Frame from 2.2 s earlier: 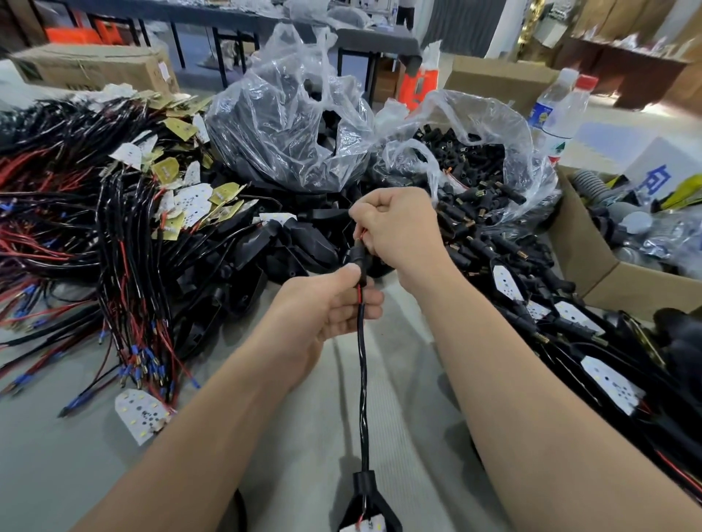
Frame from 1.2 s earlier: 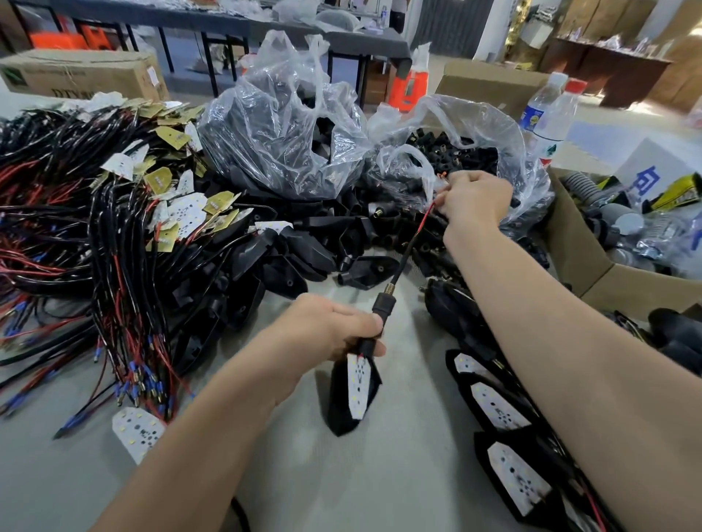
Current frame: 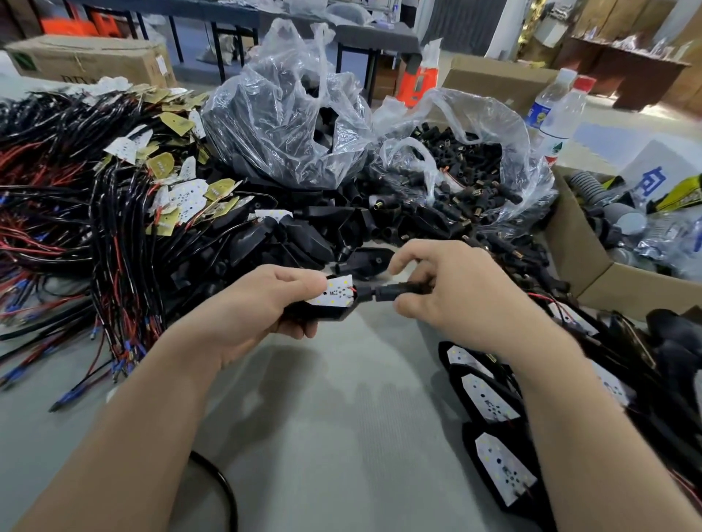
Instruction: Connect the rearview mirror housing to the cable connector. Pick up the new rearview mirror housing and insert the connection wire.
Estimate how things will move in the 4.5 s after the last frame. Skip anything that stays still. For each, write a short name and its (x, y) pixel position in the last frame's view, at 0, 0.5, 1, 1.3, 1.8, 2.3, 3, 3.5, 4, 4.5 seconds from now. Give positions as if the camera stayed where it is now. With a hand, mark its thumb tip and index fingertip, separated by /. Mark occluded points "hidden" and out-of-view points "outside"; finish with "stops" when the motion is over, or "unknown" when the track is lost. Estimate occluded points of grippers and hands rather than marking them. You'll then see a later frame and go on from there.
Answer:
black mirror housing with white LED board and cable: (324, 297) (316, 283) (311, 299) (314, 293) (319, 296) (334, 282) (362, 267) (528, 289) (525, 277) (525, 277)
black connector with brass thread: (393, 292) (379, 288) (374, 302) (381, 298) (379, 301) (391, 289) (424, 258) hidden hidden hidden
black mirror housing: (366, 261) (366, 261) (366, 261) (366, 261) (366, 261) (366, 261) (366, 261) (366, 261) (366, 261) (309, 258)
pile of assembled mirror housings with cables: (526, 400) (526, 400) (526, 400) (526, 400) (526, 400) (526, 400) (526, 400) (604, 429) (641, 402) (497, 340)
left hand: (323, 281)/(341, 293) (314, 264)/(311, 273) (319, 281)/(314, 286) (315, 276)/(304, 280) (315, 287)/(320, 271) (314, 273)/(335, 265) (337, 253)/(352, 270) (556, 531)/(565, 408) (477, 384)/(492, 337) (315, 273)/(325, 241)
right hand: (392, 300)/(393, 280) (378, 294)/(372, 291) (369, 309)/(363, 296) (376, 307)/(373, 290) (373, 315)/(368, 297) (381, 299)/(378, 275) (440, 273)/(423, 256) (541, 342)/(547, 304) (495, 350)/(465, 298) (376, 273)/(371, 240)

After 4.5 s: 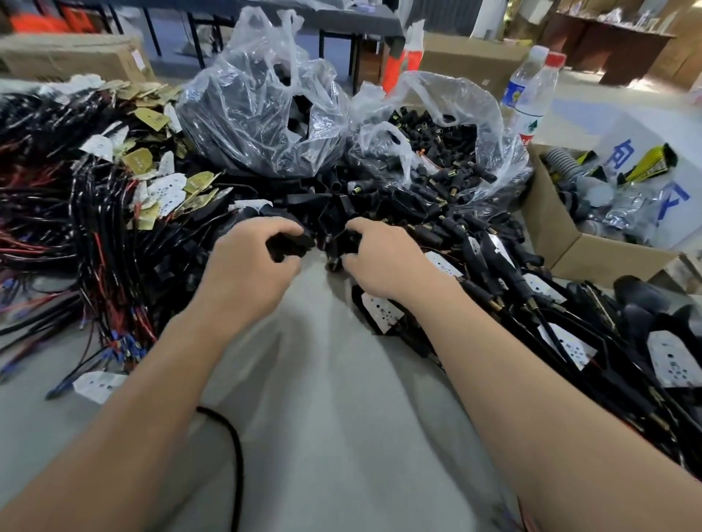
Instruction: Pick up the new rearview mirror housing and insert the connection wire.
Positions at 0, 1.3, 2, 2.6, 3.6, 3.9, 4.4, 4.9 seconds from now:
black mirror housing: (287, 245) (233, 225) (138, 208) (122, 215) (189, 227) (196, 222) (261, 236) (276, 244)
cable with yellow-backed LED board: hidden hidden hidden (202, 248) (344, 181) (354, 184) (351, 266) (343, 304)
left hand: (292, 258)/(300, 227) (229, 229)/(239, 210) (127, 218)/(152, 202) (101, 218)/(139, 202) (198, 228)/(206, 216) (179, 219)/(204, 216) (255, 245)/(279, 220) (265, 257)/(299, 232)
right hand: (352, 255)/(347, 225) (301, 227)/(283, 229) (221, 253)/(233, 258) (179, 239)/(199, 252) (351, 139)/(347, 117) (333, 106)/(317, 109) (301, 252)/(300, 272) (306, 272)/(311, 304)

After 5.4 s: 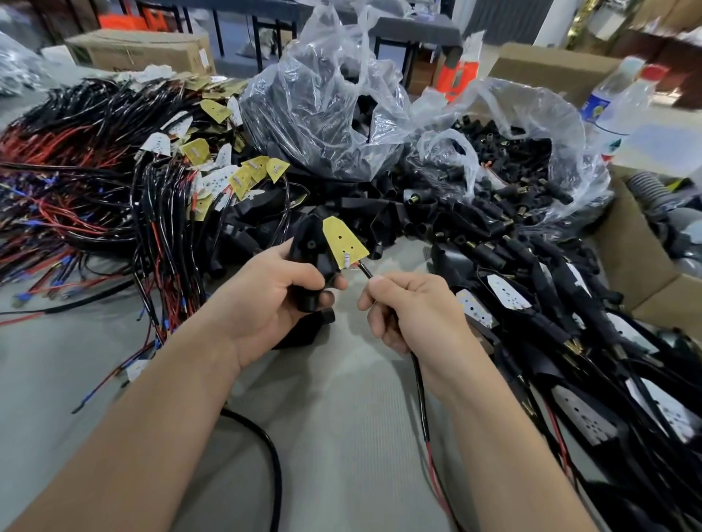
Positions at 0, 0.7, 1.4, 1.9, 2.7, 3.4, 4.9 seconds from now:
black mirror housing: (310, 258) (218, 219) (191, 213) (295, 248) (362, 293) (342, 274) (299, 227)
cable with yellow-backed LED board: (397, 320) (367, 283) (359, 228) stops
cable with white LED board: hidden hidden (275, 187) (435, 172) (428, 223) (503, 210) (332, 259)
left hand: (325, 287)/(345, 253) (250, 229)/(245, 224) (218, 227)/(216, 219) (312, 253)/(324, 238) (382, 309)/(377, 313) (331, 258)/(371, 259) (279, 214)/(315, 215)
right hand: (373, 284)/(362, 311) (334, 261)/(318, 279) (276, 205)/(281, 216) (428, 174)/(423, 180) (405, 252)/(396, 240) (450, 228)/(441, 228) (343, 340)/(374, 376)

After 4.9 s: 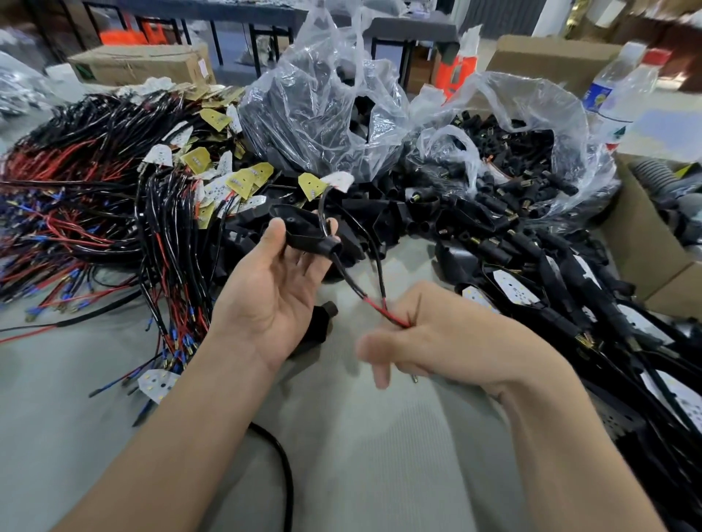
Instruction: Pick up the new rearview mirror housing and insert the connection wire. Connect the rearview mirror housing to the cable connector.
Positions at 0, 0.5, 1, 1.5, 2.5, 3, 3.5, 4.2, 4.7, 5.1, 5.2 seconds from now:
black mirror housing: (301, 230) (264, 214) (318, 226) (288, 226) (392, 332) (400, 334) (411, 343) (411, 397) (421, 421) (434, 428) (438, 429)
cable with white LED board: (335, 261) (372, 259) (398, 275) (391, 255) (464, 220) (466, 227) (455, 232) (347, 295) (321, 332) (334, 343) (336, 343)
left hand: (280, 218)/(316, 218) (240, 209)/(270, 194) (298, 218)/(327, 198) (273, 221)/(285, 179) (406, 335)/(427, 304) (402, 328)/(430, 313) (400, 363)/(428, 310) (320, 244)/(345, 246) (290, 233)/(320, 236) (309, 248)/(329, 244) (320, 252)/(341, 255)
right hand: (348, 342)/(381, 377) (443, 260)/(468, 286) (359, 268)/(355, 255) (388, 253)/(387, 251) (433, 247)/(446, 222) (438, 250)/(444, 234) (431, 253)/(432, 249) (358, 331)/(359, 341) (327, 349)/(336, 361) (400, 267)/(388, 272) (440, 239)/(423, 244)

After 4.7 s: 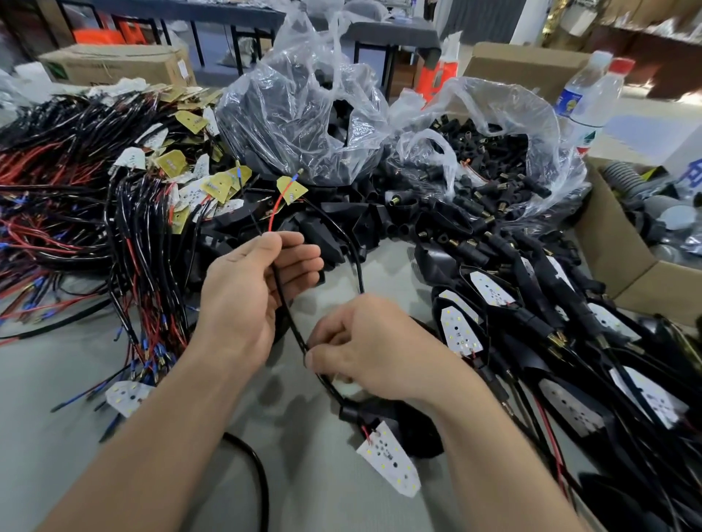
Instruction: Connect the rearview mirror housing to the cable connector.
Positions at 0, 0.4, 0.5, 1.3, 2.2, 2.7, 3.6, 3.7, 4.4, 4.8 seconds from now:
black mirror housing: (400, 426) (415, 431) (419, 432) (426, 448) (427, 466) (428, 468) (424, 473) stops
cable with white LED board: (299, 338) (314, 348) (315, 349) (331, 359) (310, 405) (315, 410) (322, 411) (317, 407) (329, 397) (330, 393)
black connector with brass thread: hidden hidden hidden (446, 201) (403, 268) (400, 269) (378, 280) (382, 278) (376, 279) (375, 278)
left hand: (267, 238)/(297, 240) (287, 253)/(308, 249) (299, 257)/(320, 260) (316, 252)/(321, 263) (341, 288)/(353, 275) (341, 288)/(358, 284) (355, 289)/(358, 289) (363, 290)/(357, 281) (353, 284)/(358, 282) (360, 276)/(355, 285)
right hand: (306, 356)/(315, 367) (379, 271)/(367, 276) (418, 242)/(402, 247) (438, 220)/(425, 208) (395, 265)/(421, 256) (399, 257)/(398, 256) (371, 274)/(388, 262) (369, 275)/(386, 264) (366, 274)/(379, 263) (369, 269)/(372, 268)

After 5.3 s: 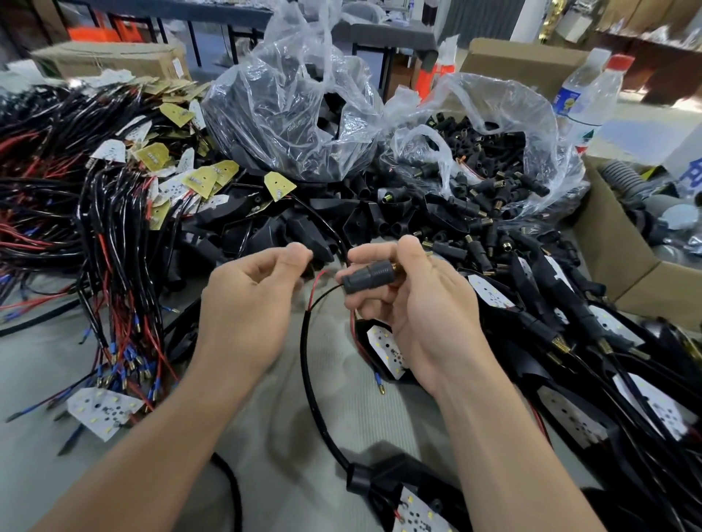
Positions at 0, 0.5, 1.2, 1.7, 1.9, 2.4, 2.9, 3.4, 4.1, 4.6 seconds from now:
black mirror housing: (406, 494) (410, 500) (409, 496) (406, 497) (401, 504) (399, 503) (398, 504) (402, 511) (403, 531) outside
cable with white LED board: (309, 389) (322, 397) (331, 389) (324, 398) (315, 405) (321, 405) (320, 405) (313, 410) (320, 430) (355, 424)
black connector with brass thread: (370, 276) (379, 280) (383, 274) (373, 280) (361, 286) (367, 284) (368, 282) (353, 279) (380, 300) (387, 339)
left hand: (303, 243)/(317, 252) (295, 280)/(313, 252) (325, 279)/(337, 266) (334, 289)/(339, 285) (327, 291)/(337, 292) (342, 289)/(352, 288) (344, 291)/(345, 271) (338, 291)/(346, 271) (376, 315)/(371, 326) (379, 355)/(382, 380)
right hand: (402, 239)/(351, 265) (405, 245)/(370, 268) (412, 243)/(377, 261) (399, 249)/(369, 267) (384, 254)/(355, 273) (387, 258)/(360, 267) (390, 254)/(367, 255) (387, 260)/(366, 274) (437, 239)/(414, 246) (474, 238)/(461, 241)

